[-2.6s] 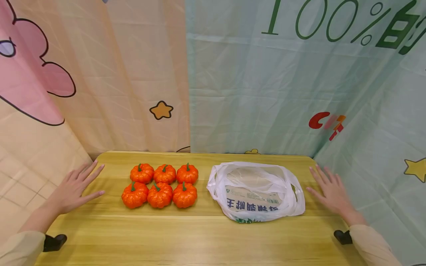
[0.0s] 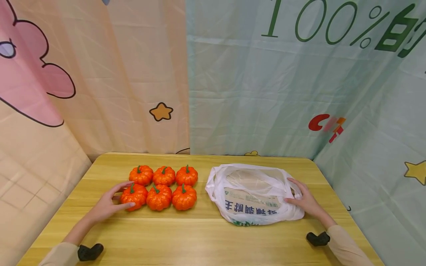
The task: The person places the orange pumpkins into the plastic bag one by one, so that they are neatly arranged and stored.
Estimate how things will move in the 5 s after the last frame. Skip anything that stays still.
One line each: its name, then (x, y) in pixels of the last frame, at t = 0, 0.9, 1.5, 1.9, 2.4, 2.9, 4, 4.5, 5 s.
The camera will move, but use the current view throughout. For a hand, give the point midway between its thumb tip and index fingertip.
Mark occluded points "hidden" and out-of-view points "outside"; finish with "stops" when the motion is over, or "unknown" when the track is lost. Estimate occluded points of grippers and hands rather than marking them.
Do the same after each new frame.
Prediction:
small orange pumpkin: (134, 197) (134, 196) (133, 197) (131, 195) (134, 192) (146, 189) (189, 181) (206, 180) (222, 179)
left hand: (131, 194) (131, 196) (129, 196) (128, 195) (131, 192) (143, 188) (188, 181) (207, 180) (223, 179)

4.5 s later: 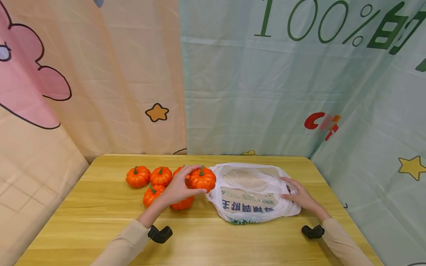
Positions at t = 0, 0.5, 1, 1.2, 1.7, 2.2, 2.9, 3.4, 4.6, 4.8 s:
small orange pumpkin: (202, 180) (218, 179) (230, 181) (236, 181) (249, 181) (258, 181) (266, 180) stops
left hand: (203, 179) (219, 178) (232, 179) (239, 179) (251, 179) (260, 180) (267, 179) stops

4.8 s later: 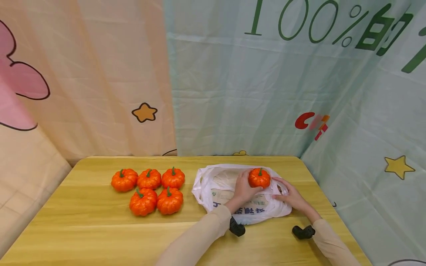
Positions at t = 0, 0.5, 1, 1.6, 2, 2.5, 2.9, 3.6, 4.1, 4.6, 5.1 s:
left hand: (257, 179) (253, 178) (243, 173) (224, 166) (210, 170) (182, 172) (155, 173) (124, 176) (115, 176) (117, 174) (120, 177)

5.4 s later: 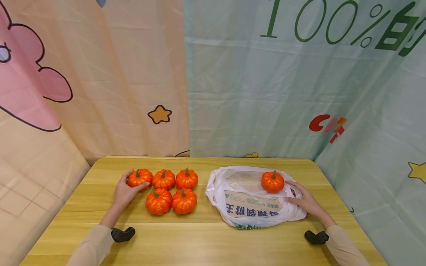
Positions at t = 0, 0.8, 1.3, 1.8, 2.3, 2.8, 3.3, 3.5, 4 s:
small orange pumpkin: (140, 179) (139, 179) (136, 180) (137, 178) (146, 174) (165, 173) (190, 174) (201, 175) (226, 181)
left hand: (136, 177) (135, 178) (132, 179) (133, 176) (143, 172) (162, 170) (188, 172) (199, 174) (225, 179)

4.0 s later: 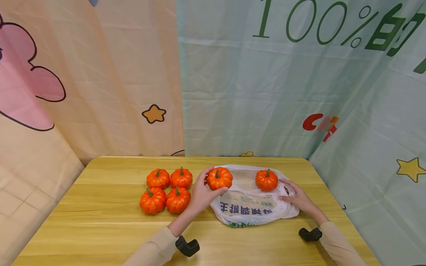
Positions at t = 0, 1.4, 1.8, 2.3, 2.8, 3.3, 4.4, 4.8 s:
small orange pumpkin: (219, 179) (246, 180) stops
left hand: (219, 178) (247, 178) (246, 179) (245, 180) (244, 180) (243, 180) (210, 176) (193, 177)

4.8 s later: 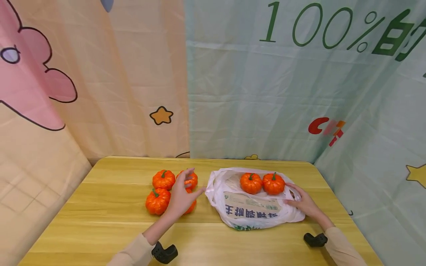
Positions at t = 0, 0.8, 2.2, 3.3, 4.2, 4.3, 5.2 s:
small orange pumpkin: (158, 202) (158, 202) (158, 201) (155, 198) (179, 186) (183, 185) (220, 188)
left hand: (198, 179) (159, 189) (155, 199) (152, 195) (177, 185) (182, 184) (219, 186)

